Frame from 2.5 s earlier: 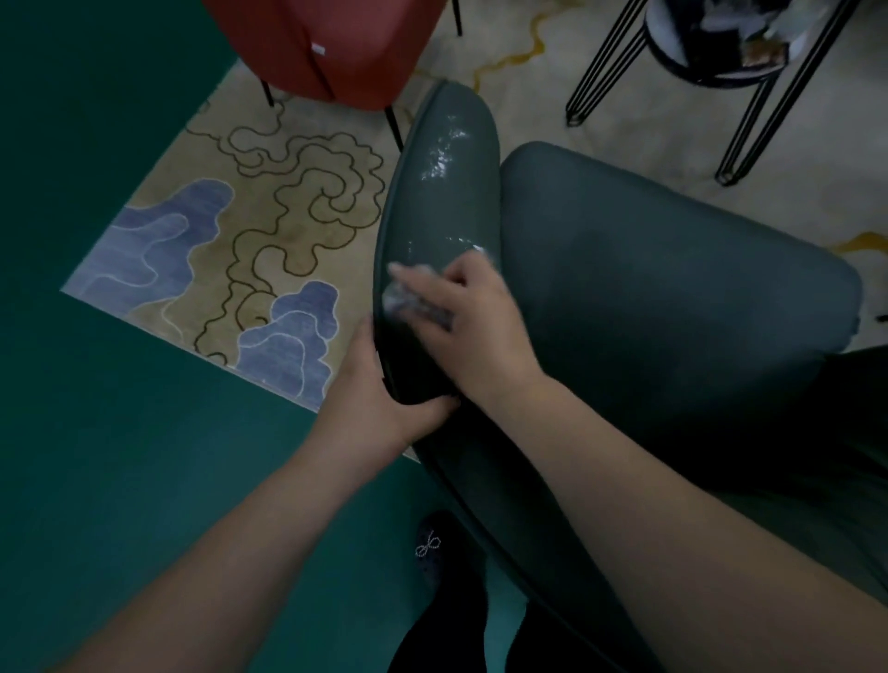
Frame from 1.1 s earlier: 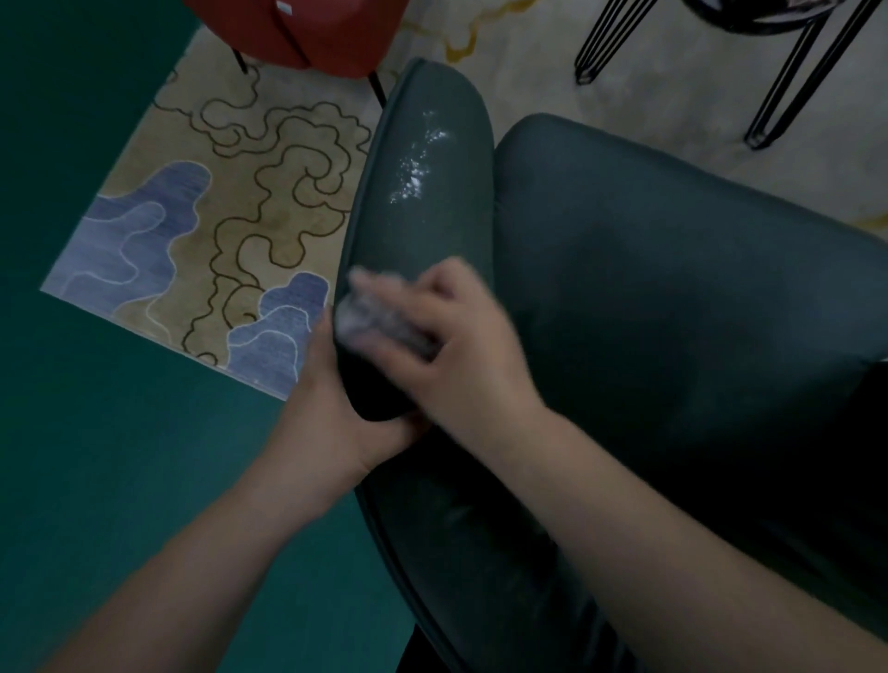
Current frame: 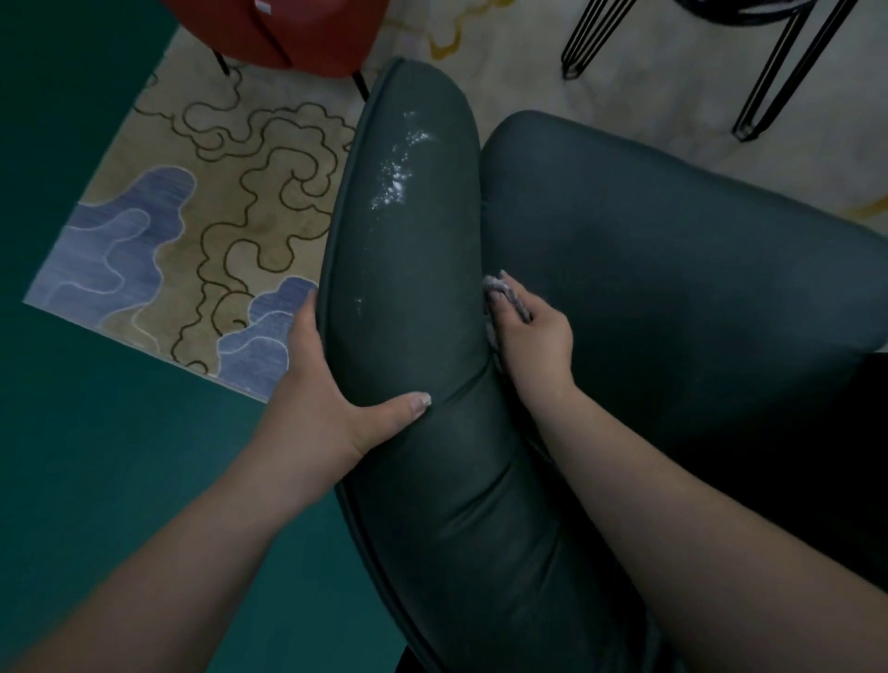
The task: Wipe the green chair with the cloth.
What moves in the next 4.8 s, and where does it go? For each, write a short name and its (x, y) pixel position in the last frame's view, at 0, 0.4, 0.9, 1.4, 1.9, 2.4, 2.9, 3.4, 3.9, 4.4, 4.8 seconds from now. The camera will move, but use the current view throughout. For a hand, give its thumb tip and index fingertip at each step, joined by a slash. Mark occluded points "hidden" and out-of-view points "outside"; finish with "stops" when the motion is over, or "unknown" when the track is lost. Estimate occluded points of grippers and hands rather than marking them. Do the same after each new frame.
small grey cloth: (501, 297) (387, 245) (376, 210) (438, 96) (487, 188) (437, 94) (448, 101) (439, 106) (489, 263) (555, 280) (231, 83)
left hand: (433, 406)/(327, 277) (412, 413)/(323, 296) (404, 340)/(335, 219) (418, 209)/(373, 92) (431, 203)/(381, 92) (422, 228)/(369, 117) (412, 296)/(349, 168) (423, 293)/(353, 166) (423, 295)/(347, 175) (291, 289)/(254, 222) outside
right hand: (497, 290)/(501, 273) (370, 243)/(374, 193) (358, 211)/(368, 160) (422, 72)/(435, 46) (489, 171)/(478, 205) (417, 67)/(415, 79) (433, 82)/(430, 90) (430, 75)/(428, 65) (485, 240)/(477, 277) (550, 214)/(535, 243) outside/(217, 41)

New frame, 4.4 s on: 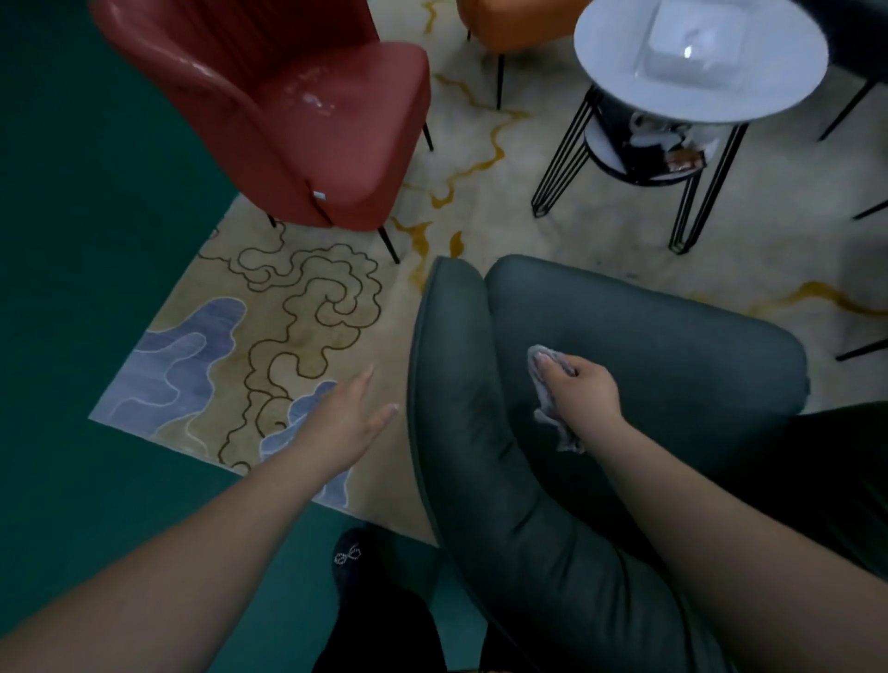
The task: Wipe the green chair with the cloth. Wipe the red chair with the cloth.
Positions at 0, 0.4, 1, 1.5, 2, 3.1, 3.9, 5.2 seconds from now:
small grey cloth: (549, 387) (384, 306) (327, 223) (356, 99) (331, 4) outside (310, 106) (321, 108)
left hand: (396, 401)/(366, 361) (228, 367)/(216, 321) (185, 276)/(182, 237) (232, 141)/(228, 118) (241, 51)/(242, 28) (286, 54)/(264, 56) (321, 134)/(280, 124) (322, 137)/(285, 127)
right hand: (542, 352)/(536, 367) (375, 270)/(375, 287) (321, 195)/(331, 227) (347, 70)/(349, 87) outside outside (317, 102)/(305, 98) (325, 105)/(316, 99)

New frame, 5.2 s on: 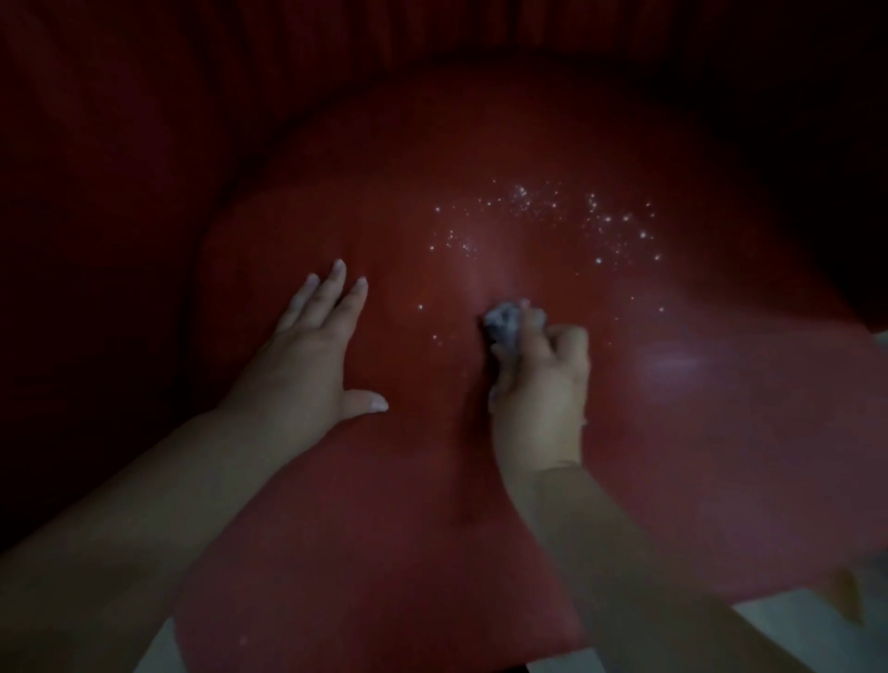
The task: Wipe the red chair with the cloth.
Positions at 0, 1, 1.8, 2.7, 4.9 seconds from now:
small grey cloth: (502, 330) (650, 197) (529, 179) (459, 243) (693, 141)
left hand: (390, 406)/(364, 271) (407, 384)/(370, 238) (411, 381)/(370, 235) (400, 391)/(348, 250) (501, 300)/(478, 198)
right hand: (521, 339)/(527, 293) (651, 200)/(685, 168) (532, 197)/(536, 157) (467, 247)/(467, 212) (687, 166)/(712, 120)

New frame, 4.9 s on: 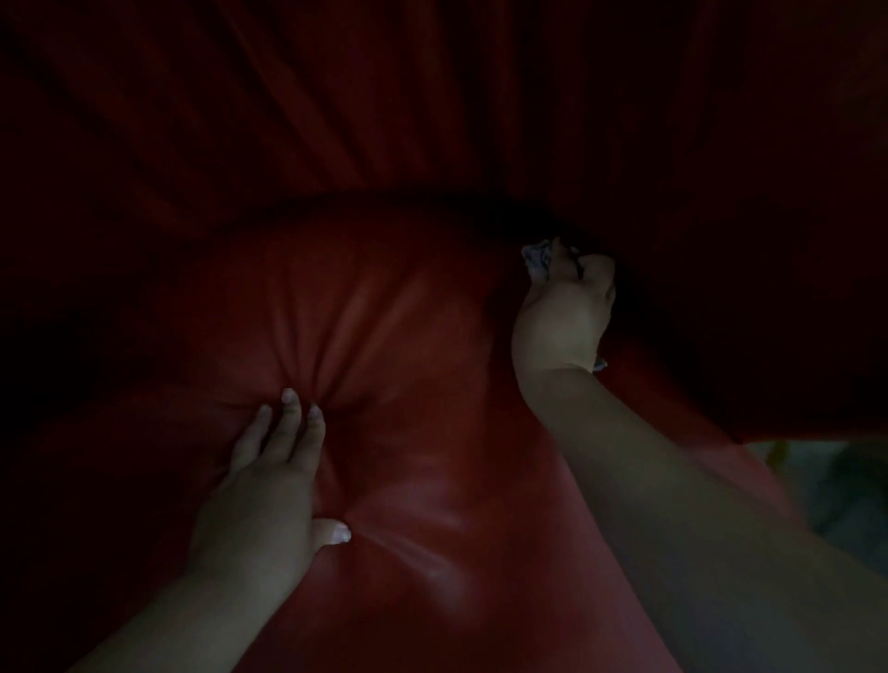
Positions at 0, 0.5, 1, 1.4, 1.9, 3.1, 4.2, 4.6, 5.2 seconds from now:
small grey cloth: (542, 264) (432, 285) (396, 439) (341, 501) (317, 553) outside hidden hidden hidden
left hand: (358, 480)/(313, 372) (331, 473)/(313, 377) (287, 563)/(261, 439) (225, 627)/(196, 498) outside/(176, 548) outside unknown
right hand: (541, 291)/(557, 241) (450, 292)/(430, 253) (420, 459)/(402, 425) (352, 514)/(346, 466) (321, 569)/(323, 513) outside unknown

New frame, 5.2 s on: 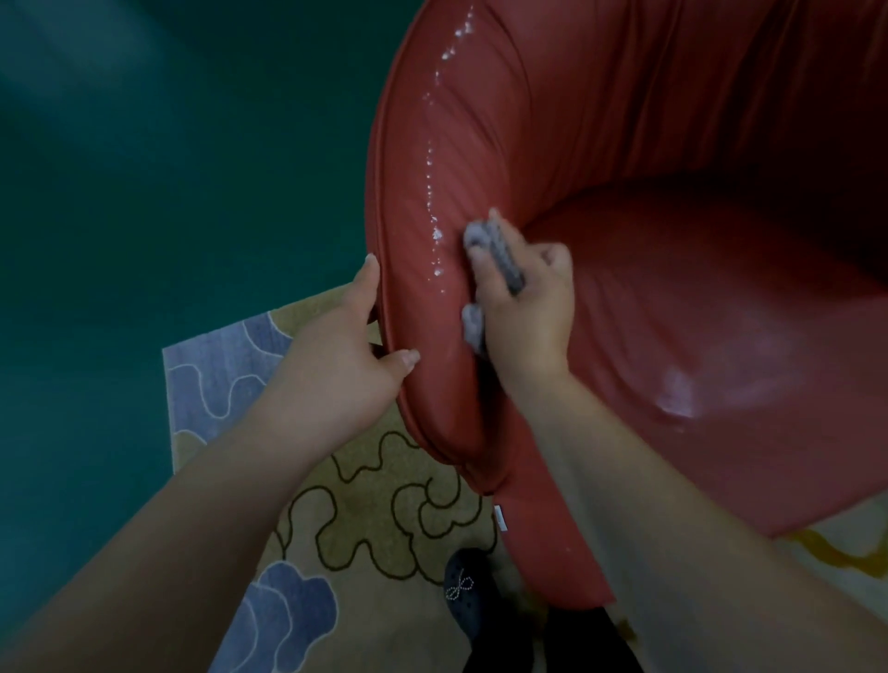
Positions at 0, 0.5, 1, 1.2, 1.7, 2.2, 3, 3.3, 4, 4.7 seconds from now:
small grey cloth: (488, 266) (425, 210) (433, 195) (457, 294) (438, 203) (503, 332) (484, 123) (441, 90) (455, 31) (500, 28)
left hand: (418, 353)/(379, 240) (432, 336)/(370, 217) (434, 340)/(367, 213) (434, 340)/(369, 212) (430, 349)/(368, 221) (435, 332)/(373, 219) (431, 156)/(379, 71) (429, 173)/(385, 57) unknown
right hand: (479, 249)/(500, 210) (407, 205)/(408, 159) (414, 187)/(414, 152) (439, 298)/(434, 251) (419, 202)/(418, 158) (485, 330)/(482, 282) (468, 116)/(485, 69) (420, 87)/(432, 41) (437, 22)/outside (487, 34)/outside

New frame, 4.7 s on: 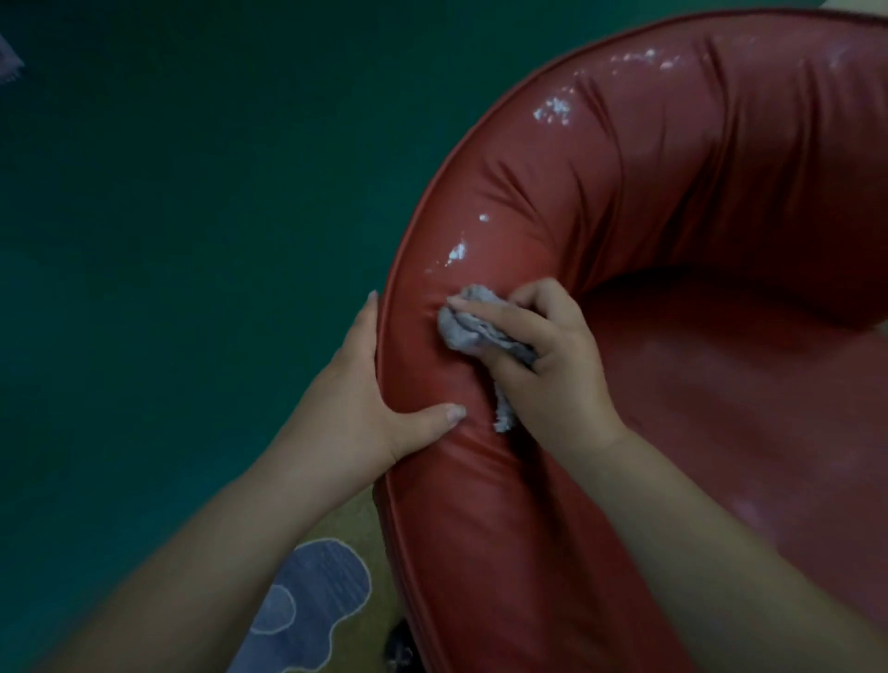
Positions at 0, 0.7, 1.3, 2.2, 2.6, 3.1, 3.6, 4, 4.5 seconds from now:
small grey cloth: (481, 332) (458, 244) (535, 269) (524, 147) (573, 90) (602, 94) (629, 74) (628, 122) (639, 74)
left hand: (470, 416)/(386, 277) (470, 340)/(413, 250) (479, 316)/(423, 214) (504, 189)/(511, 97) (527, 164)/(537, 85) (541, 154)/(552, 66) (570, 116)/(597, 43) (565, 77)/(632, 24) (576, 100)/(635, 28)
right hand: (465, 337)/(459, 290) (442, 243)/(439, 202) (516, 264)/(522, 228) (519, 153)/(528, 104) (561, 76)/(577, 44) (599, 89)/(612, 54) (627, 78)/(636, 45) (616, 124)/(632, 85) (628, 78)/(655, 34)

